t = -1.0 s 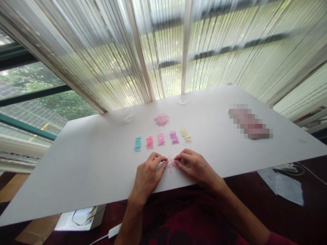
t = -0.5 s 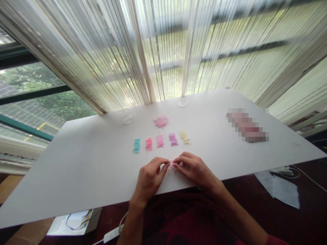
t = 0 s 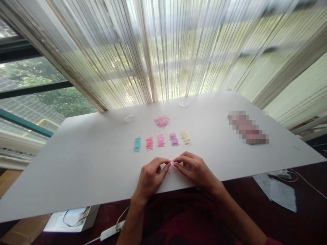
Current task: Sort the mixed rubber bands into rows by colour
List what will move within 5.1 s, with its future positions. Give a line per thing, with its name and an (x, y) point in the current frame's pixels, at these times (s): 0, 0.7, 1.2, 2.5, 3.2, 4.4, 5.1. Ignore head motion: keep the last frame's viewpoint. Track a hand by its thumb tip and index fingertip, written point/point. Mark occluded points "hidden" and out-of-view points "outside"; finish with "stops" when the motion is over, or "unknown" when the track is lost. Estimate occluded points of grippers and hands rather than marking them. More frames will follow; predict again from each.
pink rubber band: (172, 163) (171, 163) (169, 164) (168, 161) (148, 149) (148, 151) (150, 149)
left hand: (169, 166)/(171, 164) (169, 167)/(171, 167) (169, 166)/(170, 163) (166, 164)/(168, 163) (145, 150)/(147, 147) (143, 153)/(145, 151) (149, 154)/(152, 151)

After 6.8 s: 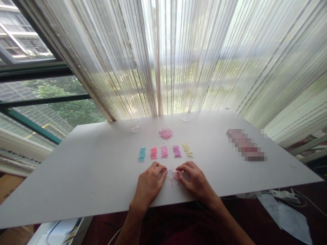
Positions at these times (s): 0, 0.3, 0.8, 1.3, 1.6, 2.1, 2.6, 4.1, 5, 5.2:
pale yellow rubber band: hidden hidden hidden hidden hidden (175, 170) (176, 168) (192, 158) stops
left hand: (165, 171)/(166, 170) (171, 172)/(174, 170) (174, 172)/(176, 172) (172, 171)/(174, 171) (172, 171)/(175, 171) (172, 172)/(175, 171) (172, 168)/(174, 165) (170, 174)/(172, 172) (165, 171)/(166, 169) (162, 173)/(165, 168)
right hand: (179, 172)/(177, 172) (180, 175)/(178, 174) (181, 175)/(180, 176) (180, 173)/(180, 175) (180, 172)/(179, 173) (181, 171)/(179, 172) (179, 172)/(178, 171) (196, 159)/(195, 161) (196, 161)/(193, 162) (192, 166)/(188, 167)

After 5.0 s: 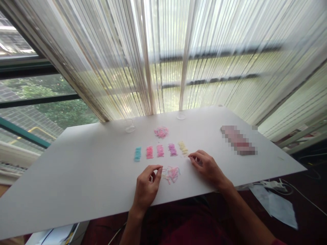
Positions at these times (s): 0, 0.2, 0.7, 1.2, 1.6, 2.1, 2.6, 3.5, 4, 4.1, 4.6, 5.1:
pale yellow rubber band: hidden hidden hidden (174, 168) (175, 167) (176, 166) (176, 167) (187, 155) stops
left hand: (160, 170)/(162, 168) (158, 172)/(161, 167) (169, 172)/(171, 169) (168, 170)/(170, 168) (171, 169)/(173, 167) (172, 170)/(173, 168) (172, 170)/(173, 168) (159, 170)/(160, 167) (159, 171)/(161, 168) (158, 171)/(160, 168) (159, 170)/(160, 171) (162, 173)/(163, 173)
right hand: (191, 158)/(188, 159) (187, 163)/(184, 164) (177, 171)/(175, 171) (177, 170)/(174, 168) (177, 168)/(176, 168) (179, 168)/(177, 166) (180, 169)/(177, 170) (191, 156)/(189, 156) (189, 160)/(187, 160) (191, 159)/(188, 160) (177, 167)/(174, 168) (170, 174)/(167, 168)

